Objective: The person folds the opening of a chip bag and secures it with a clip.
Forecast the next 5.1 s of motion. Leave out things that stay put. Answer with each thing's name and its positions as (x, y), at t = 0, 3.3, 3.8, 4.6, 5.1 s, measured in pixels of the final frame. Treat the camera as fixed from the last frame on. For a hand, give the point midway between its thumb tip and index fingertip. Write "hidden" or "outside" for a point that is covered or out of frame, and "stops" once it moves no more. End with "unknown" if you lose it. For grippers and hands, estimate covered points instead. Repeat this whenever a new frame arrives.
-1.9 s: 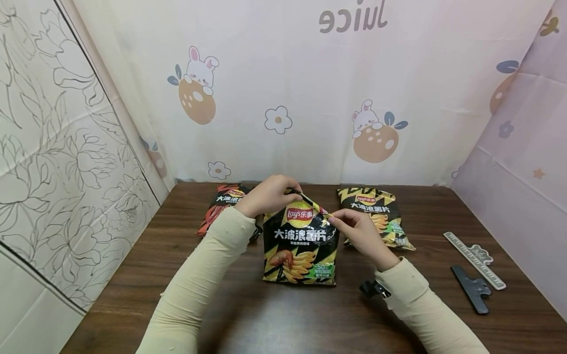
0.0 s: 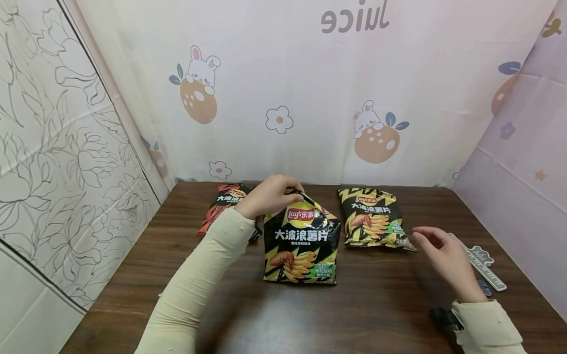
dark gray bag clip: (485, 288) hidden hidden (464, 273) (453, 247)

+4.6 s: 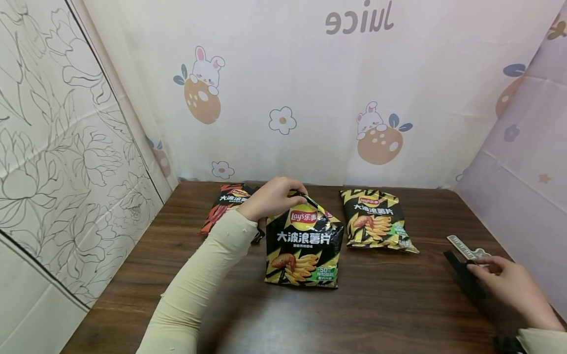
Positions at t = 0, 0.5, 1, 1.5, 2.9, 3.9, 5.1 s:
dark gray bag clip: (467, 275) (456, 249) (435, 230) (396, 215) (338, 207) (335, 207) (331, 207)
right hand: (485, 263) (474, 240) (453, 221) (414, 208) (353, 199) (349, 200) (343, 201)

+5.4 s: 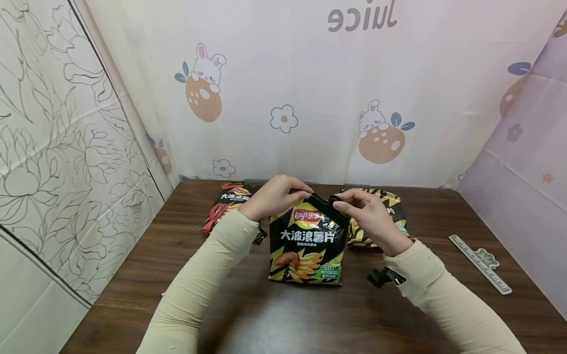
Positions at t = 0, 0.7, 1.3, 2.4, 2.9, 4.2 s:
left hand: (320, 195) (319, 195) (304, 183) (291, 212) (292, 223) (291, 226)

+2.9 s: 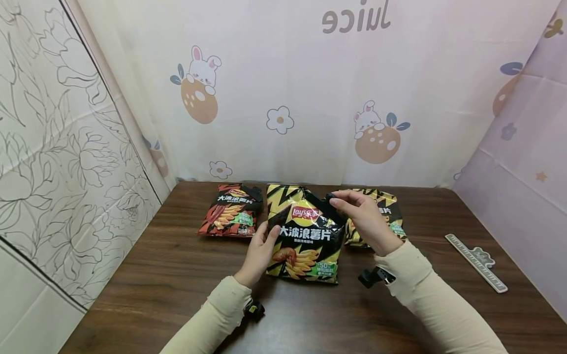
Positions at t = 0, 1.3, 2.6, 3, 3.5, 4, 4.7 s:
black and yellow chip bag: (304, 237) (304, 234) (304, 234) (304, 231) (305, 224) (305, 219) (305, 214)
dark gray bag clip: (324, 205) (325, 203) (325, 202) (325, 199) (325, 194) (324, 189) (322, 185)
right hand: (339, 198) (348, 208) (332, 243) (333, 240) (333, 235) (332, 229) (331, 222)

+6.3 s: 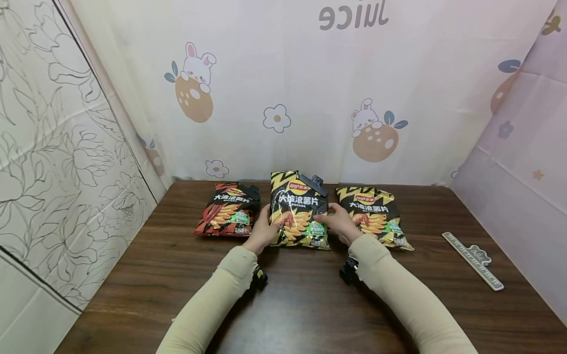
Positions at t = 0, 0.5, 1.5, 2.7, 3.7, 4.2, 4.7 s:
left hand: (283, 213) (282, 214) (284, 214) (285, 213) (304, 207) (326, 217) (346, 224)
right hand: (327, 212) (328, 210) (330, 211) (333, 211) (354, 199) (382, 201) (403, 205)

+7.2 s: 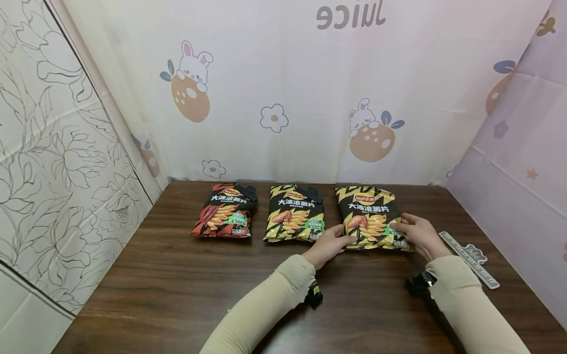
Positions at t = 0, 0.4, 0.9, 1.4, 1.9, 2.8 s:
left hand: (360, 231) (360, 232) (361, 233) (361, 235) (359, 237) (351, 242)

